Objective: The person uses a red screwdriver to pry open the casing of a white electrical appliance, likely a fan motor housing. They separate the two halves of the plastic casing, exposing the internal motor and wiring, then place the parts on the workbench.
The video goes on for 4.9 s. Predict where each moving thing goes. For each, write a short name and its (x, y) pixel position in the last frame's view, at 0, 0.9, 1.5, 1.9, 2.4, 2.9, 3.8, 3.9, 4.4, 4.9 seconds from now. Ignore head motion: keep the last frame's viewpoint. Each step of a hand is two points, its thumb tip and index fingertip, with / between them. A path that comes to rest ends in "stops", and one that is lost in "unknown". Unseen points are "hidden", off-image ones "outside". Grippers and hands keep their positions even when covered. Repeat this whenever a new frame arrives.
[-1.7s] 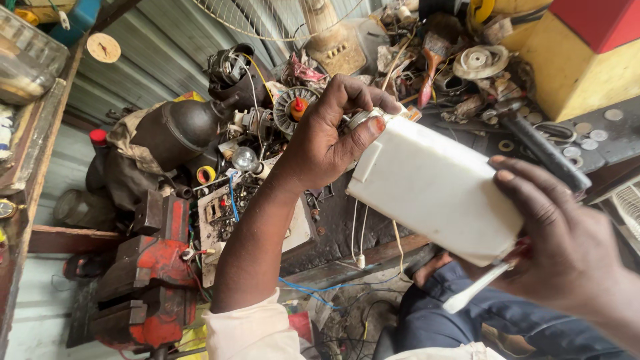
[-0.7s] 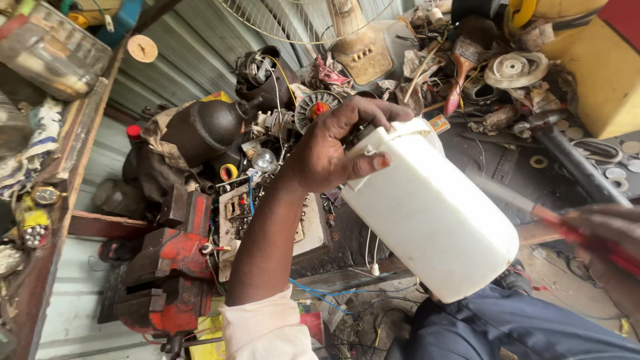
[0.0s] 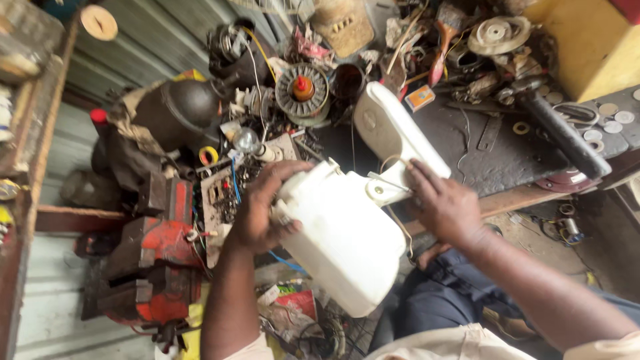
red-handled screwdriver: (408, 190) (586, 226) (501, 233) (537, 227) (481, 261) (466, 234) (477, 227) (483, 226) (483, 211) (473, 237)
white plastic motor casing: (345, 240) (436, 189) (438, 192) (442, 179) (449, 172) (446, 176) (442, 175) (442, 175) (452, 171) (454, 177)
white plastic front cover plate: (295, 185) (389, 165) (390, 177) (394, 183) (401, 178) (399, 180) (397, 180) (398, 180) (405, 179) (408, 177)
fan motor with white stand arm: (385, 188) (449, 136) (441, 143) (415, 138) hidden hidden hidden hidden (421, 137) (426, 134)
left hand: (301, 225)/(301, 167) (400, 218)/(379, 148) (407, 228)/(387, 151) (429, 222)/(384, 158) (428, 219)/(390, 155) (430, 221)/(394, 156) (430, 221)/(392, 156) (429, 220)/(392, 156) (429, 217)/(400, 156) (424, 226)/(401, 152)
right hand: (411, 204)/(413, 166) (581, 259)/(601, 245) (475, 241)/(508, 221) (519, 254)/(535, 243) (492, 283)/(483, 257) (482, 253)/(471, 236) (491, 244)/(481, 220) (492, 234)/(496, 229) (513, 232)/(494, 207) (485, 253)/(473, 237)

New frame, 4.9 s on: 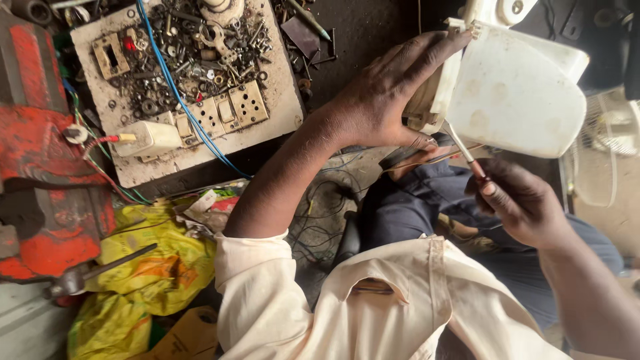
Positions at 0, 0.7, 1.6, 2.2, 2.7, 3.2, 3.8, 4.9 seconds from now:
red-handled screwdriver: (477, 169) (488, 166) (484, 158) (492, 158) (513, 164) (518, 159) (531, 162) (522, 153)
white plastic motor casing: (518, 95) (520, 96) (525, 92) (527, 92) (531, 89) (531, 89) (534, 79) (529, 78)
white plastic front cover plate: (443, 82) (449, 80) (456, 84) (463, 80) (464, 79) (469, 74) (474, 73) (468, 75)
fan motor with white stand arm: (505, 12) (512, 8) (515, 4) (519, 3) (520, 3) (524, 1) outside outside
left hand: (433, 152)/(461, 37) (429, 143)/(467, 36) (443, 156)/(473, 36) (450, 159)/(482, 37) (456, 152)/(480, 38) (463, 140)/(490, 22) (470, 123)/(487, 23) (467, 127)/(482, 28)
right hand: (486, 189)/(475, 169) (505, 181)/(482, 173) (486, 170)/(481, 153) (501, 170)/(484, 165) (519, 179)/(521, 156) (527, 177)/(523, 156) (539, 184)/(538, 160) (538, 162)/(515, 172)

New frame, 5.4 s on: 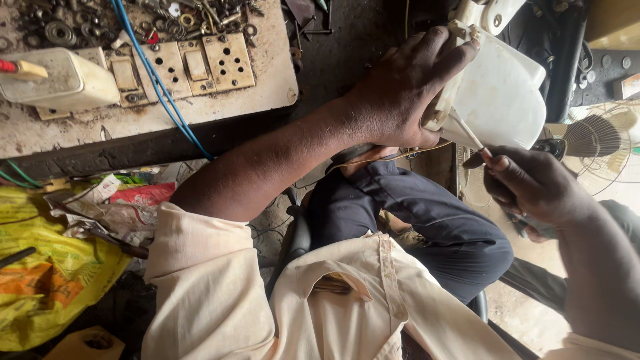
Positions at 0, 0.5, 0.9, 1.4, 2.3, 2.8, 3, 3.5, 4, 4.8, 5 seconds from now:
red-handled screwdriver: (487, 155) (498, 137) (516, 134) (498, 155) (492, 148) (503, 153) (503, 149) (505, 149) (494, 159) (497, 174) (499, 168)
white plastic motor casing: (498, 95) (494, 95) (497, 94) (502, 93) (495, 98) (495, 98) (500, 93) (498, 90) (513, 106) (527, 126) (533, 125)
white plastic front cover plate: (447, 88) (447, 94) (448, 91) (446, 86) (438, 88) (442, 93) (445, 86) (449, 84) (442, 120) (444, 158) (442, 157)
left hand: (434, 136)/(474, 42) (435, 138)/(478, 44) (433, 135)/(476, 44) (429, 140)/(475, 44) (422, 138)/(469, 49) (427, 138)/(473, 50) (437, 135)/(475, 55) (445, 143)/(475, 56) (447, 108)/(468, 95) (480, 130)/(475, 129) (479, 126)/(469, 124)
right hand: (498, 161)/(481, 177) (514, 142)/(505, 161) (528, 154)/(523, 151) (518, 187)/(508, 154) (512, 167)/(499, 143) (518, 157)/(521, 199) (514, 160)/(530, 209) (509, 162)/(507, 149) (507, 170)/(503, 148) (509, 193)/(504, 169) (510, 177)/(509, 171)

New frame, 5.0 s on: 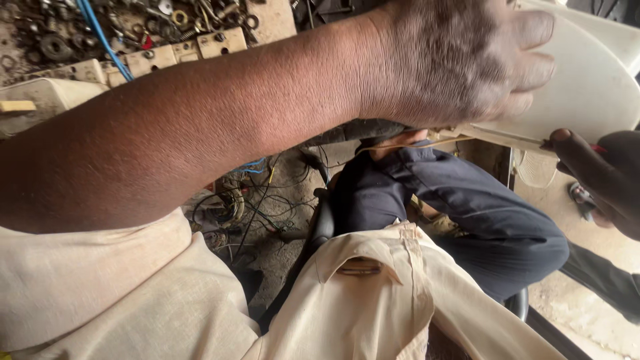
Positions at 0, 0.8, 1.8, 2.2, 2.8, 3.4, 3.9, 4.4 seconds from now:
red-handled screwdriver: (548, 145) (567, 153) (574, 185) (554, 188) (541, 182) (535, 195) (485, 213) (470, 231)
white plastic motor casing: (570, 80) (575, 82) (600, 99) (584, 97) (587, 87) (567, 64) (533, 36) (532, 3)
white plastic front cover plate: (450, 130) hidden hidden hidden hidden (467, 109) (441, 12) outside
left hand: (496, 89)/(483, 87) (490, 103)/(473, 114) (503, 130)/(497, 118) (504, 126)/(495, 120) (499, 109)/(498, 106) (467, 80)/(475, 79) (433, 87)/outside (399, 64)/outside
right hand: (562, 156)/(562, 149) (576, 160)/(573, 168) (587, 194)/(574, 208) (560, 231)/(562, 219) (548, 232)/(543, 195) (530, 222)/(548, 195) (483, 233)/(498, 209) (465, 251)/(480, 226)

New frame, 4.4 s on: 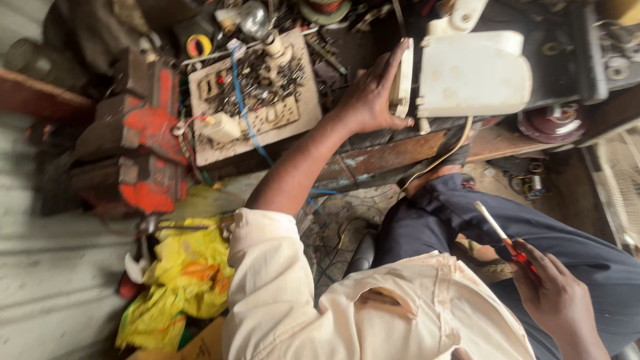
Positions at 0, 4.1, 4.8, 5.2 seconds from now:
red-handled screwdriver: (511, 246) (498, 253) (503, 250) (536, 231)
white plastic front cover plate: (402, 78) (393, 34) outside outside
left hand: (408, 127)/(401, 41) (381, 53)/(379, 19) (374, 43)/(366, 24) (579, 74)/(589, 43)
right hand: (513, 267)/(519, 240) (503, 271)/(507, 251) (513, 269)/(513, 245) (530, 248)/(530, 233)

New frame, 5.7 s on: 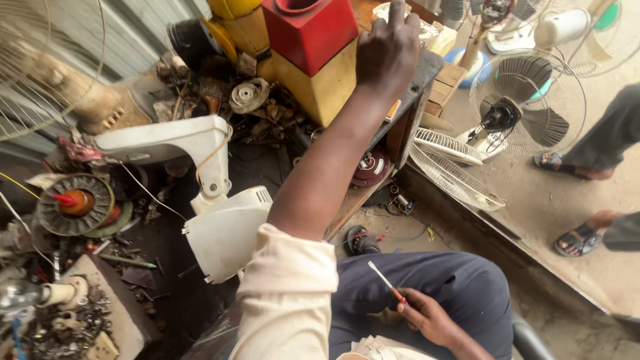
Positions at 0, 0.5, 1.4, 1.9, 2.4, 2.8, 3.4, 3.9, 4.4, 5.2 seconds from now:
red-handled screwdriver: (398, 295) (389, 291) (262, 228) (239, 228) (267, 224) (304, 271) (403, 249) (492, 152) hidden hidden
white plastic motor casing: (228, 235) (228, 235) (209, 243) (198, 252) (221, 239) (241, 241) (355, 201) (461, 81) hidden hidden
white plastic front cover plate: (425, 30) (356, 82) (47, 316) (47, 316) (47, 316) (47, 316) (47, 316) (47, 316) hidden hidden
fan motor with white stand arm: (213, 184) (213, 184) (189, 188) (192, 189) (199, 190) (204, 194) (200, 201) (207, 205) (203, 206) (195, 215)
left hand: (409, 32)/(406, 22) (252, 211)/(214, 182) (155, 274)/(154, 266) (153, 274)/(170, 271) (161, 274)/(172, 270) (162, 267)/(176, 272) (159, 276)/(161, 266) (169, 265)/(181, 265) (167, 269)/(177, 271) (158, 278)/(166, 286)
right hand: (398, 301)/(391, 290) (391, 306)/(383, 292) (256, 241)/(261, 224) (224, 256)/(242, 219) (252, 242)/(266, 219) (275, 252)/(286, 226) (419, 219)/(398, 205) (529, 109)/(484, 102) (312, 193)/(321, 171) (310, 215)/(310, 188)

